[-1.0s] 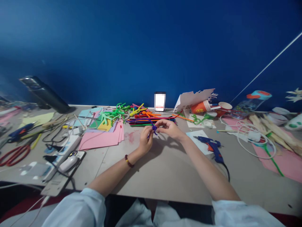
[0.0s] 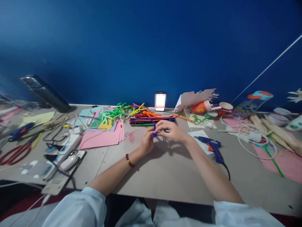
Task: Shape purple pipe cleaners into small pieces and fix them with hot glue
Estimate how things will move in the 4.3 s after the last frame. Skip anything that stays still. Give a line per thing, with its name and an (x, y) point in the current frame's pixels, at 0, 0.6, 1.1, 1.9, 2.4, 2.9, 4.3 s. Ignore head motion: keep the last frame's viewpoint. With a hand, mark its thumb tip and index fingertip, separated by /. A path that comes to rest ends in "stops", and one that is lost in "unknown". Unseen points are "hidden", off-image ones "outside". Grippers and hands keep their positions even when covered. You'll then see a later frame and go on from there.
left hand: (152, 135)/(157, 133) (153, 131)/(156, 136) (154, 127)/(155, 134) (157, 129)/(158, 134) (158, 130)/(160, 136) stops
right hand: (157, 134)/(155, 134) (157, 129)/(156, 130) (155, 129)/(155, 128) (160, 124)/(158, 124) (161, 124)/(160, 125) (158, 128)/(156, 126) (161, 128)/(158, 131)

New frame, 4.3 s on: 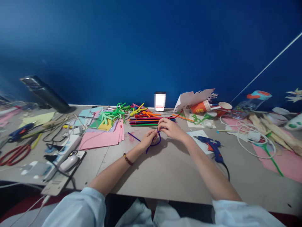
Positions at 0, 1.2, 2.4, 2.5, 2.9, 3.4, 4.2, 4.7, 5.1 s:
left hand: (159, 130)/(157, 136) (157, 130)/(156, 136) (153, 131)/(149, 134) (154, 130)/(150, 134) (155, 128)/(153, 133) (156, 129)/(153, 133) (155, 127)/(155, 132) (159, 132)/(157, 138) (158, 131)/(157, 137)

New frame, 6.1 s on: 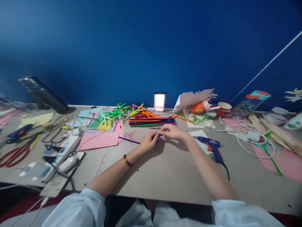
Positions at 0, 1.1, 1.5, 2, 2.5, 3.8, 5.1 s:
purple pipe cleaner craft piece: (159, 135) (157, 132) (158, 134) (159, 131) (156, 128) stops
left hand: (159, 135)/(158, 141) (157, 133)/(160, 131) (157, 135)/(159, 135) (156, 132)/(158, 132) (154, 129)/(154, 131) stops
right hand: (160, 133)/(161, 135) (160, 130)/(160, 132) (160, 131)/(160, 132) (160, 125)/(160, 128) (159, 127)/(159, 125) (156, 126)/(156, 128) (158, 124)/(158, 124)

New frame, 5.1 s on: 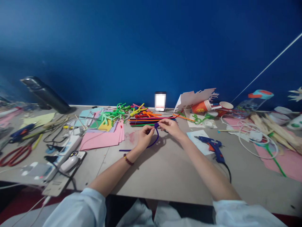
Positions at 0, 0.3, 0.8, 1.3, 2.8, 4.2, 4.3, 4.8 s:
purple pipe cleaner craft piece: (157, 127) (157, 128) (152, 129) (149, 135) (153, 145) (159, 123) stops
left hand: (155, 129)/(154, 130) (156, 129)/(155, 130) (154, 128)/(155, 130) (152, 132)/(150, 139) (153, 144)/(154, 146) (158, 122)/(157, 123) (158, 122)/(158, 122) (160, 120)/(159, 121)
right hand: (159, 124)/(158, 124) (159, 123)/(159, 125) (156, 127)/(156, 126) (154, 135)/(153, 134) (155, 143)/(153, 143) (162, 123)/(160, 124) (162, 122)/(161, 123) (162, 120)/(163, 121)

